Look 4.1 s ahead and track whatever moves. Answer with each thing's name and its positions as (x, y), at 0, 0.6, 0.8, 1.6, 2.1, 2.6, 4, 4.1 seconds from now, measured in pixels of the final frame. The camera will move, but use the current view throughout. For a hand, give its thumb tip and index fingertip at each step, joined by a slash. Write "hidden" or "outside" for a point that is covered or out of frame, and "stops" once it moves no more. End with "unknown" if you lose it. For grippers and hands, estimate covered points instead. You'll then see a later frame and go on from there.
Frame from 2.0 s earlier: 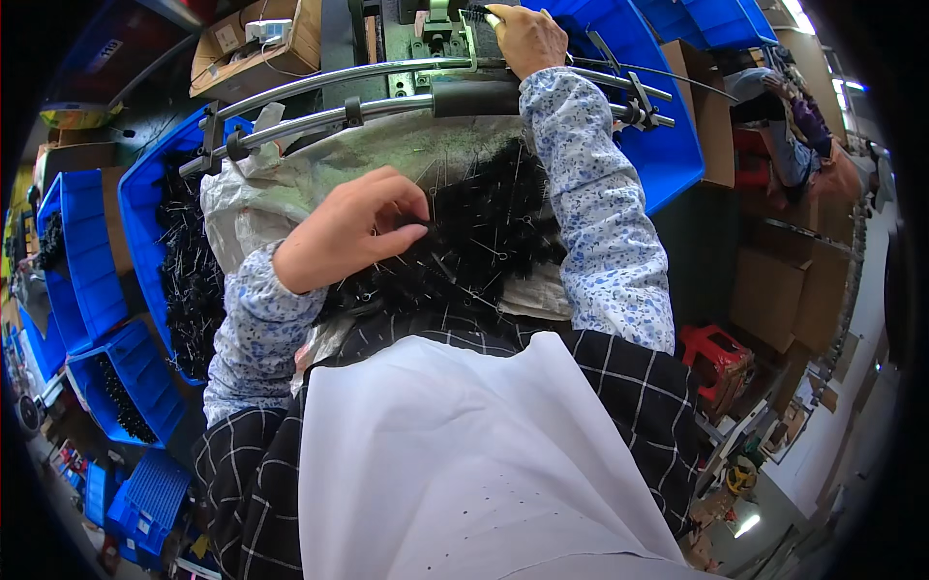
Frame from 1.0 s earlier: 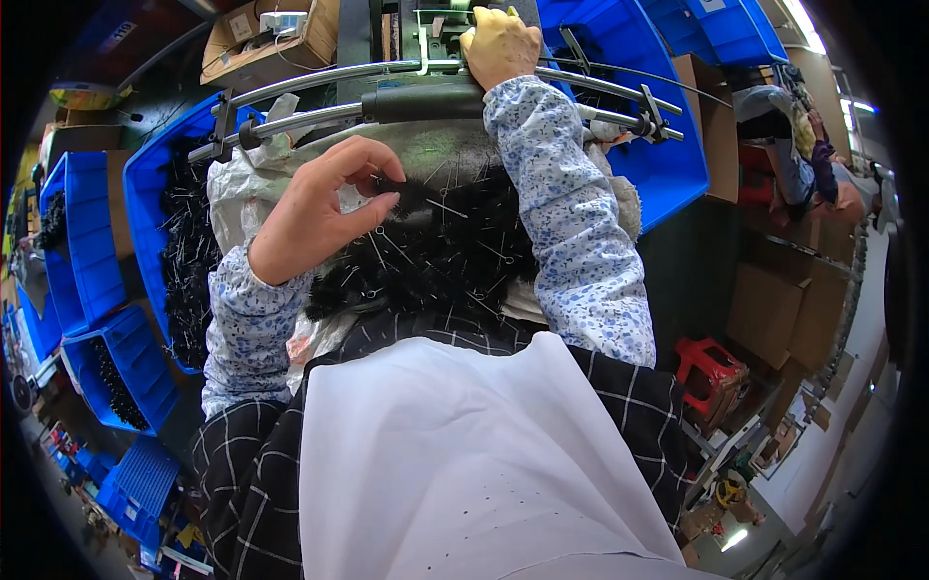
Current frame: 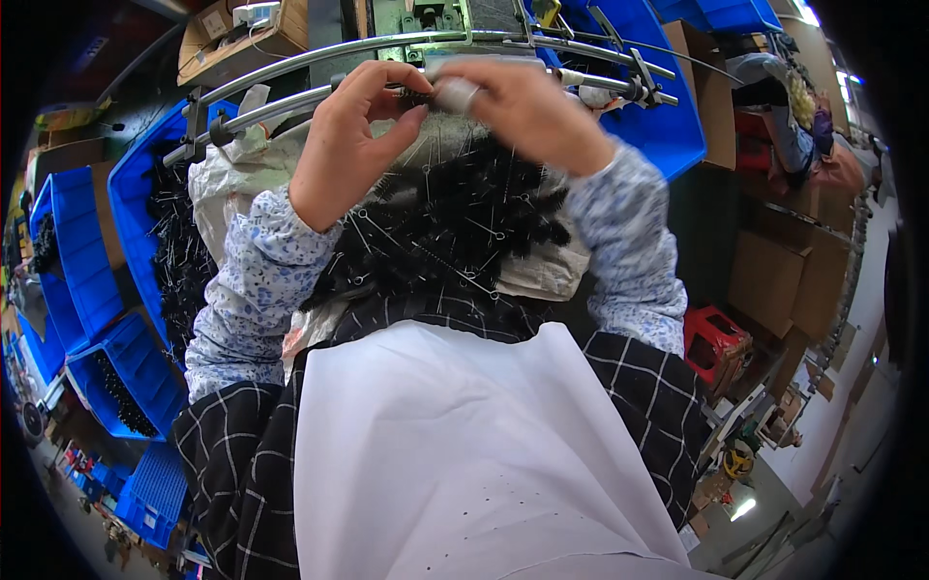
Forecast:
black bristle wire brush: (424, 99) outside outside outside outside hidden hidden hidden
black bristle wire brush: hidden hidden hidden (405, 179) (398, 165) (418, 151) outside outside
sliding machine guide with black sleeve: (486, 68) (486, 68) (486, 68) (466, 71) (438, 72) (481, 71) stops
left hand: (417, 117)/(420, 89) (436, 222)/(449, 193) (425, 224)/(441, 198) (366, 196)/(373, 169) (356, 183)/(372, 150) (378, 161)/(395, 130) (417, 229)/(428, 205) (411, 227)/(422, 202)
right hand: (451, 98)/(438, 70) outside outside (493, 3)/outside outside outside outside outside

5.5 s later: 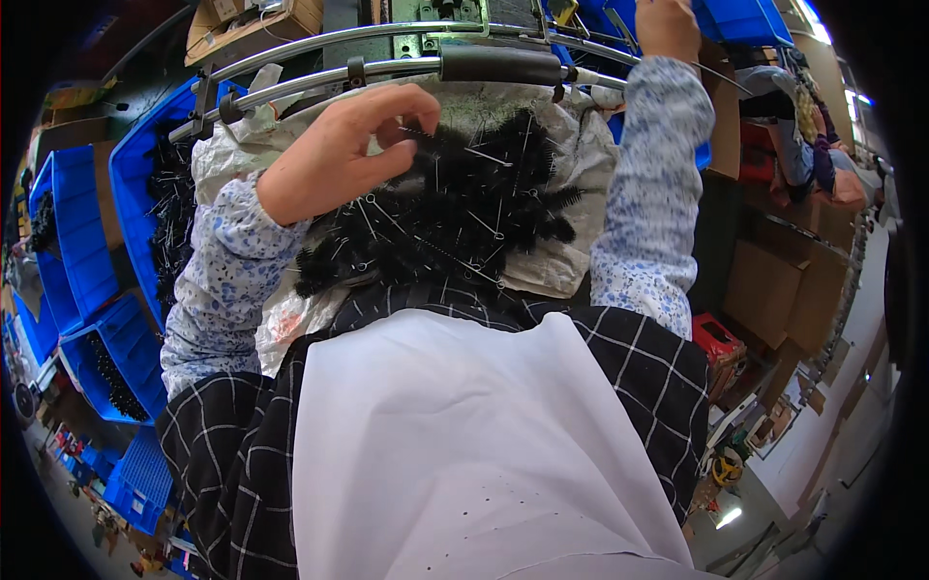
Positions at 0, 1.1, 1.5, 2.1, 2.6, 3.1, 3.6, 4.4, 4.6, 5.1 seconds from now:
black bristle wire brush: (446, 144) outside outside outside outside hidden hidden hidden hidden hidden
black bristle wire brush: hidden hidden hidden (420, 187) (411, 160) (419, 142) (439, 72) outside outside outside
black bristle wire brush: hidden hidden hidden hidden hidden hidden hidden (447, 185) (436, 176) (425, 156)
sliding machine guide with black sleeve: (501, 64) (501, 64) (501, 64) (492, 63) (450, 62) (504, 62) (504, 62) (504, 62) (504, 62) (434, 62)
left hand: (412, 148)/(436, 117) (430, 225)/(452, 202) (427, 232)/(444, 218) (407, 195)/(416, 163) (393, 176)/(404, 142) (388, 146)/(414, 119) (435, 89)/(437, 45) (435, 196)/(455, 170) (414, 176)/(440, 154) (398, 158)/(428, 133)
right hand: outside outside outside (515, 1)/outside outside outside (460, 77)/(450, 58) outside outside outside

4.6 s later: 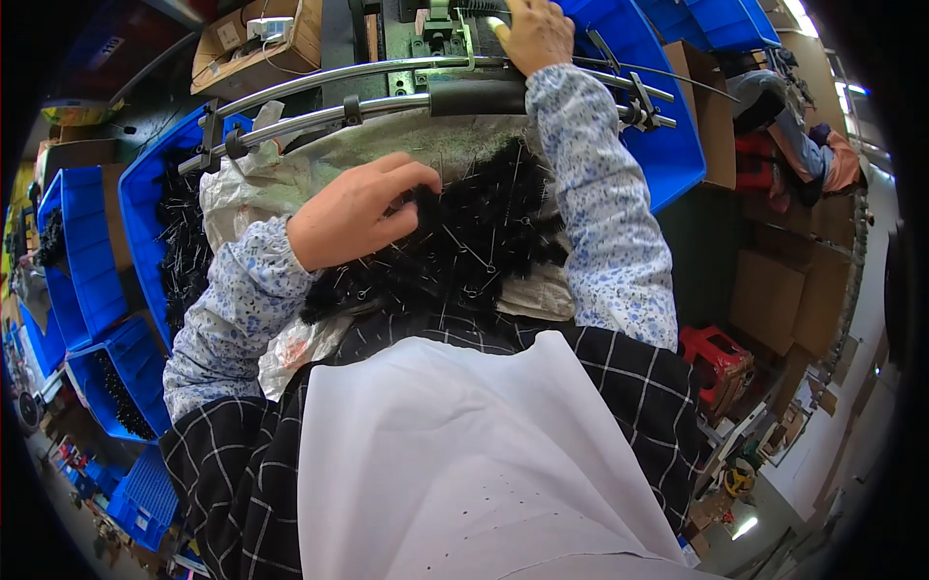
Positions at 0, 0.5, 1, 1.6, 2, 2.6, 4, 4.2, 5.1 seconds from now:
black bristle wire brush: (480, 7) (433, 9) (495, 13) hidden hidden hidden hidden hidden hidden
black bristle wire brush: (428, 209) (417, 191) (399, 169) (438, 111) (490, 17) (470, 6) (484, 8) hidden hidden
black bristle wire brush: hidden hidden hidden hidden hidden hidden (396, 195) (407, 178) (483, 9)
black bristle wire brush: hidden hidden hidden hidden hidden hidden (385, 216) (396, 198) (374, 174)
sliding machine guide with black sleeve: (482, 97) (418, 102) (480, 98) stops
left hand: (408, 210)/(431, 188) (392, 194)/(418, 169) (366, 173)/(385, 144) (412, 124)/(415, 96) (432, 275)/(437, 232) (418, 268)/(428, 254) (372, 195)/(377, 179) (376, 176)/(379, 164) (399, 182)/(384, 149)
right hand: (495, 21)/outside (462, 23)/(465, 18) (515, 21)/(519, 11) (467, 98)/(467, 78) (501, 21)/(501, 16) (490, 11)/(490, 12) (510, 22)/(514, 13) (524, 13)/(526, 11) (497, 18)/(494, 4)

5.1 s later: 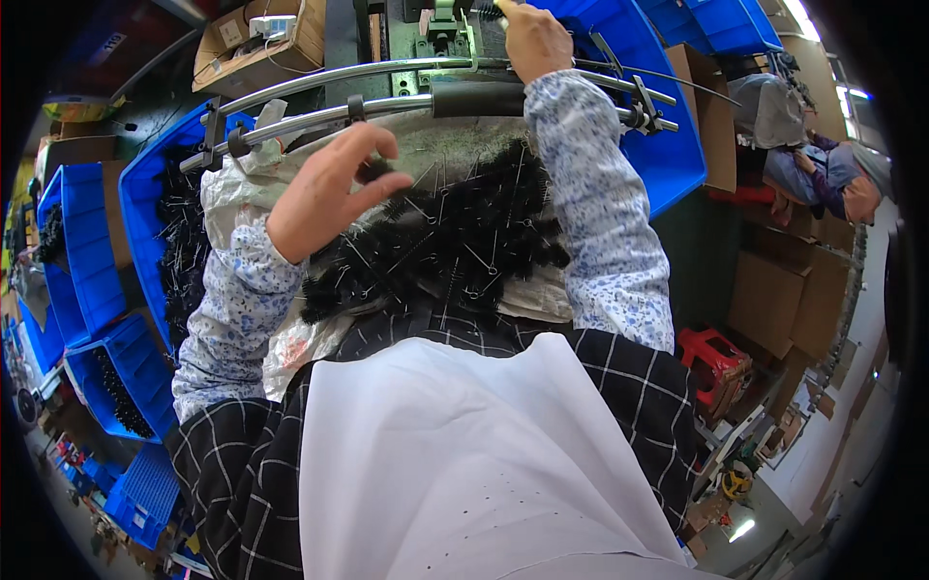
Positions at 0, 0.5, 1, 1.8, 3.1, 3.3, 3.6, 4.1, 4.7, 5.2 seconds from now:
black bristle wire brush: (377, 175) (382, 185) (384, 183) (394, 175) (441, 150) (424, 112) (488, 14) (476, 8) (458, 8) (492, 11)
black bristle wire brush: hidden hidden hidden hidden hidden hidden hidden (431, 226) (409, 190) (386, 172)
sliding machine guide with black sleeve: (483, 99) (483, 99) (483, 99) (482, 99) (491, 100) (491, 100) (491, 100) (491, 100) (449, 100) (493, 100)
left hand: (402, 184)/(387, 150) (408, 198)/(395, 167) (411, 199)/(398, 163) (397, 191)/(392, 158) (420, 160)/(429, 130) (425, 128)/(422, 93) (415, 262)/(416, 216) (422, 249)/(430, 213) (415, 212)/(421, 174) (389, 193)/(396, 155)
right hand: (500, 20)/(497, 6) (490, 17)/(488, 11) (495, 19)/(488, 4) (505, 32)/(518, 11) (560, 23)/(563, 8) (448, 124)/(439, 97) (501, 22)/(501, 9) (491, 17)/(489, 6) (482, 27)/(485, 13) (514, 28)/(519, 14)

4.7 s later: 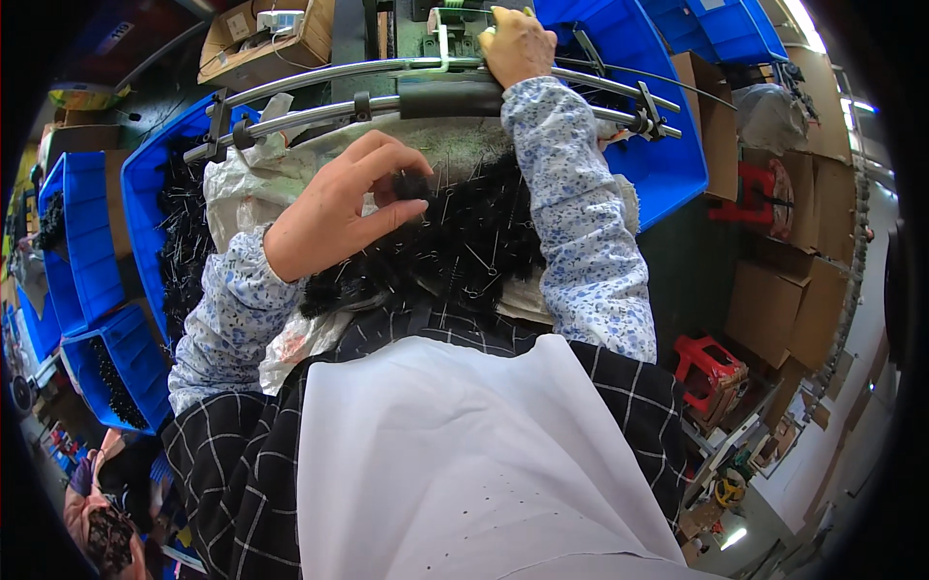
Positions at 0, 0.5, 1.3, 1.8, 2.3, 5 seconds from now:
black bristle wire brush: (464, 9) (498, 12) hidden hidden hidden hidden
black bristle wire brush: (412, 187) (390, 168) (417, 113) (497, 16) (495, 11) hidden
black bristle wire brush: hidden hidden hidden hidden (352, 223) (413, 160)
sliding machine guide with black sleeve: (454, 99) (489, 100) stops
left hand: (417, 209)/(424, 171) (392, 189)/(400, 151) (404, 144)/(393, 96) (370, 308)/(396, 271) (356, 240)/(364, 211) (373, 175)/(384, 149)
right hand: (488, 28)/(491, 14) (520, 30)/(525, 16) (436, 112)/(434, 88) (511, 24)/(510, 12) (510, 26)/(522, 3) unknown

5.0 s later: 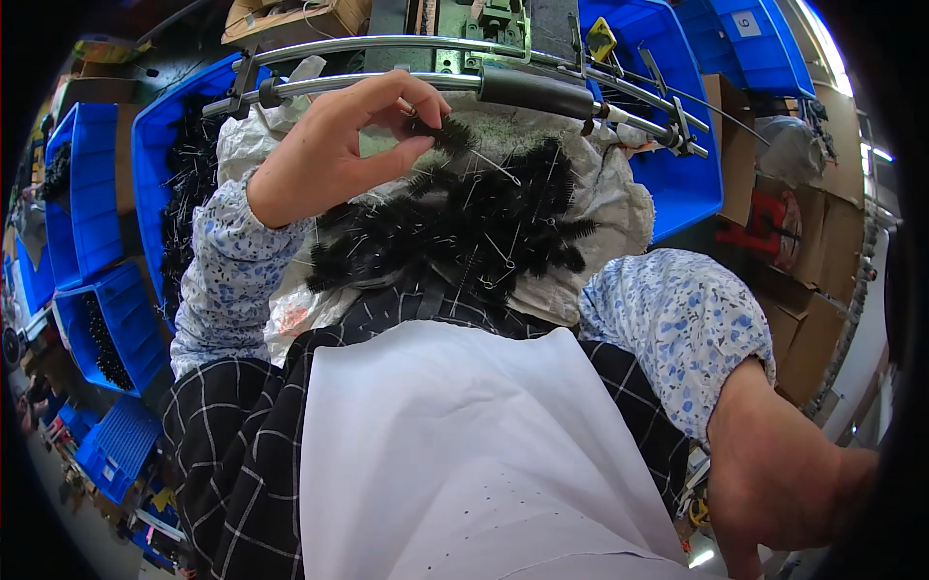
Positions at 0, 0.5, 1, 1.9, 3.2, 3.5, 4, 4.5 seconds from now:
black bristle wire brush: (454, 139) (456, 140) (445, 140) (538, 12) (529, 4) outside hidden hidden
black bristle wire brush: hidden hidden hidden hidden (342, 143) (362, 126) (346, 94) (464, 98)
sliding machine guide with black sleeve: (536, 93) (536, 93) (536, 93) (536, 93) (536, 93) (465, 81) (536, 90) (536, 90)
left hand: (409, 148)/(427, 123) (421, 148)/(431, 119) (402, 152)/(422, 124) (387, 249)/(405, 207) (327, 154)/(325, 124) (334, 133)/(328, 101) (307, 108)/(312, 83) (426, 112)/(431, 85)

